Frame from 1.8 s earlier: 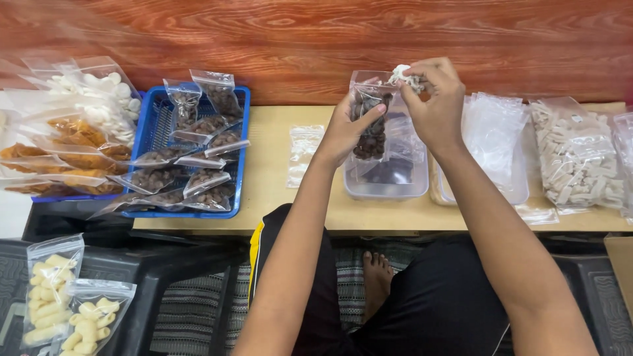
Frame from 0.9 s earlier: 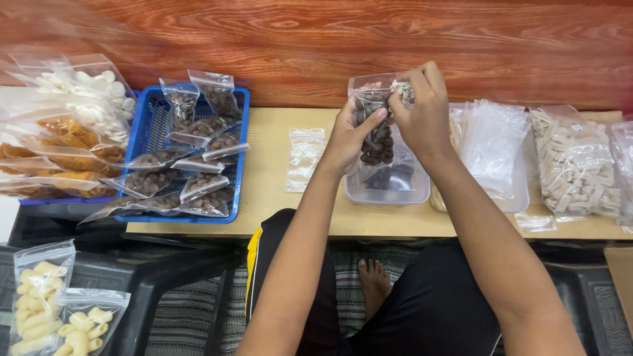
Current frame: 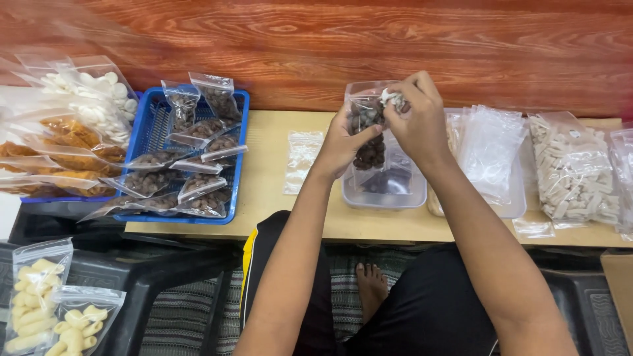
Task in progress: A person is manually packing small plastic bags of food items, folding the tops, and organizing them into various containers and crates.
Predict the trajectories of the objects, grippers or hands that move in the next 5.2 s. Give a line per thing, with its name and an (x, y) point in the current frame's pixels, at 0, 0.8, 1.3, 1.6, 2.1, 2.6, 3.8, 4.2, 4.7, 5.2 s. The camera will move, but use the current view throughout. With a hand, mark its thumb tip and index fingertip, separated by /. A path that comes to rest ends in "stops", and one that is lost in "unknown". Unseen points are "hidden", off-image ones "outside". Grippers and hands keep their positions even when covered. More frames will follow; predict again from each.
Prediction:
small zip bag of brown snacks: (368, 126) (369, 126) (369, 131) (369, 129) (368, 132) (363, 128) (352, 124) (350, 123) (349, 122) (345, 120)
crumpled white cloth wad: (393, 99) (382, 95) (369, 97) (382, 99) (369, 104) (383, 102) (346, 128) (343, 139) (341, 138) (342, 165)
left hand: (385, 132)/(375, 105) (382, 130)/(377, 99) (384, 134)/(381, 114) (386, 132)/(383, 106) (382, 134)/(378, 116) (380, 134)/(375, 106) (339, 95)/(368, 81) (328, 93)/(347, 81) (325, 87)/(349, 74) (308, 81)/(359, 85)
right hand: (389, 101)/(387, 92) (381, 100)/(379, 88) (366, 105)/(360, 96) (378, 101)/(372, 91) (355, 111)/(358, 101) (374, 101)/(376, 95) (350, 138)/(342, 134) (347, 148)/(344, 146) (346, 147)/(342, 147) (347, 170)/(345, 172)

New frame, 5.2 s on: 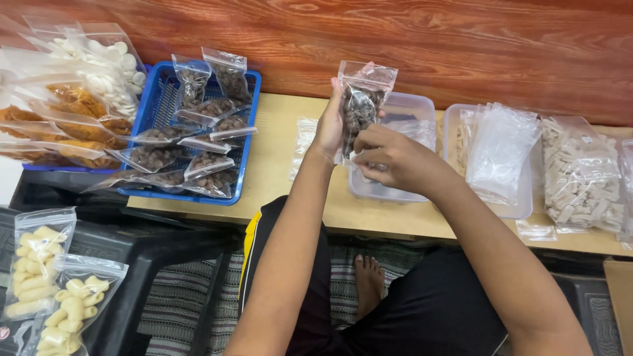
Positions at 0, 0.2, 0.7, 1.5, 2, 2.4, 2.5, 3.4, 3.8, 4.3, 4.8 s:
small zip bag of brown snacks: (362, 111) (363, 112) (368, 113) (373, 125) (374, 123) (370, 122) (369, 120) (361, 112) (356, 111) (355, 110) (349, 106)
crumpled white cloth wad: (356, 157) (360, 130) (363, 127) (386, 103) (391, 93) (388, 93) (385, 101) (380, 101) (374, 106) (366, 135) (361, 147)
left hand: (328, 67)/(379, 76) (334, 61)/(379, 69) (346, 76)/(378, 76) (362, 82)/(395, 82) (359, 77)/(384, 76) (353, 78)/(380, 78) (345, 76)/(368, 75) (337, 67)/(374, 71) (332, 62)/(360, 62) (326, 80)/(346, 80) (322, 71)/(346, 70)
right hand: (360, 162)/(359, 165) (363, 139)/(359, 140) (366, 134)/(365, 133) (386, 106)/(384, 107) (395, 102)/(390, 97) (391, 100)/(386, 96) (384, 110)/(382, 105) (383, 110)/(376, 107) (377, 115)/(373, 111) (372, 141)/(368, 139) (371, 155)/(364, 155)

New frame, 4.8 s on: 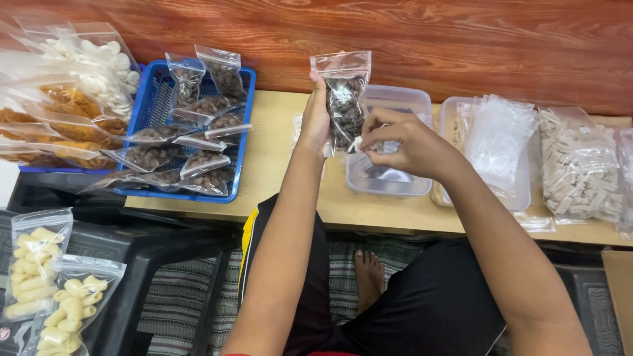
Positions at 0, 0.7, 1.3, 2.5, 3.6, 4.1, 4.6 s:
small zip bag of brown snacks: (344, 103) (351, 105) (355, 107) (357, 111) (360, 123) (368, 125) (368, 126)
crumpled white cloth wad: (357, 144) (356, 141) (350, 148) (353, 163) (393, 94) (389, 99) (386, 85)
left hand: (315, 68)/(341, 67) (320, 76)/(340, 78) (334, 65)/(360, 67) (328, 80)/(371, 92) (336, 79)/(383, 98) (360, 86)/(386, 86) (352, 85)/(377, 76)
right hand: (367, 152)/(360, 152) (367, 152)/(361, 150) (358, 155)/(353, 154) (352, 167)/(350, 165) (383, 86)/(384, 86) (375, 90)/(378, 88) (376, 83)/(376, 74)

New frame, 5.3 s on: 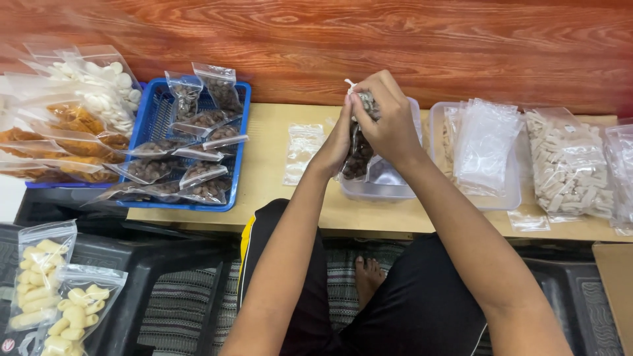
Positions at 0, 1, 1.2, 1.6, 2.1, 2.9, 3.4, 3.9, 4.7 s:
small zip bag of brown snacks: (358, 136) (354, 112) (361, 115) (373, 129) (362, 120) (355, 115) (361, 117) (361, 123) (357, 122)
crumpled white cloth wad: (364, 100) (382, 107) (391, 107) (414, 114) (399, 90) (381, 80) (389, 89) (364, 95) (365, 96)
left hand: (350, 92)/(359, 95) (373, 111)/(347, 94) (389, 127)/(349, 89) (384, 140)/(381, 132) (377, 125)/(371, 96) (368, 120)/(363, 88) (381, 129)/(379, 99) (378, 136)/(378, 103) (372, 126)/(373, 103)
right hand: (354, 95)/(353, 94) (386, 88)/(372, 91) (371, 110)/(369, 107) (396, 100)/(400, 96) (407, 82)/(398, 77) (376, 88)/(379, 69) (380, 87)/(379, 81) (356, 96)/(354, 92) (357, 98)/(357, 89)

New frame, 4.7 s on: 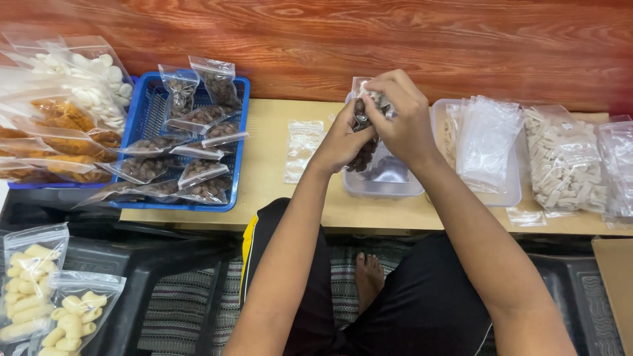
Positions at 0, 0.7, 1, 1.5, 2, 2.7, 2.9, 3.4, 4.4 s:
crumpled white cloth wad: (374, 97) (403, 91) (408, 92) (377, 96) (391, 98) (365, 117) (371, 109) (375, 108) (351, 158)
left hand: (378, 127)/(379, 104) (379, 130)/(381, 79) (382, 130)/(385, 88) (386, 137)/(385, 114) (389, 135)/(387, 106) (379, 141)/(382, 111) (380, 138)/(381, 107) (379, 137)/(382, 109) (348, 92)/(360, 71)
right hand: (366, 99)/(366, 90) (395, 90)/(395, 83) (397, 90)/(398, 83) (369, 96)/(366, 89) (384, 93)/(383, 88) (370, 118)/(364, 118) (373, 113)/(366, 105) (375, 115)/(371, 104) (355, 166)/(344, 154)

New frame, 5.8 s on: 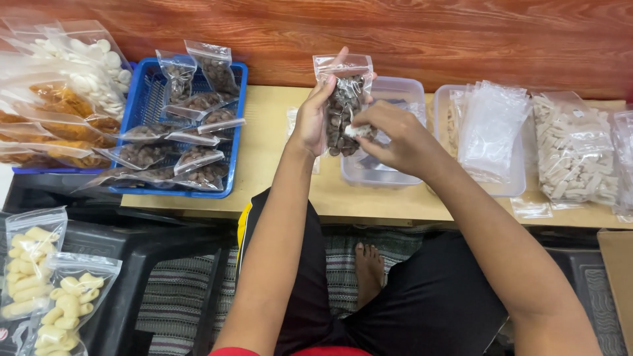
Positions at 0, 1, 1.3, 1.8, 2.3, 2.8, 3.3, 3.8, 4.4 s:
small zip bag of brown snacks: (344, 105) (352, 110) (355, 114) (358, 117) (356, 111) (351, 109) (352, 110) (350, 109) (347, 107)
crumpled white cloth wad: (357, 131) (360, 124) (366, 119) (384, 94) (380, 91) (378, 98) (389, 81) (378, 88) (379, 102)
left hand: (332, 76)/(345, 49) (342, 86)/(354, 78) (348, 91)/(361, 89) (360, 91)/(375, 89) (342, 82)/(362, 85) (340, 79)/(355, 71) (341, 75)/(360, 77) (334, 79)/(354, 83) (333, 81)/(349, 74)
right hand: (360, 139)/(356, 126) (361, 129)/(358, 119) (365, 123)/(364, 117) (378, 97)/(382, 96) (375, 93)/(379, 93) (372, 101)/(378, 101) (385, 83)/(390, 85) (375, 93)/(374, 92) (372, 98)/(371, 100)

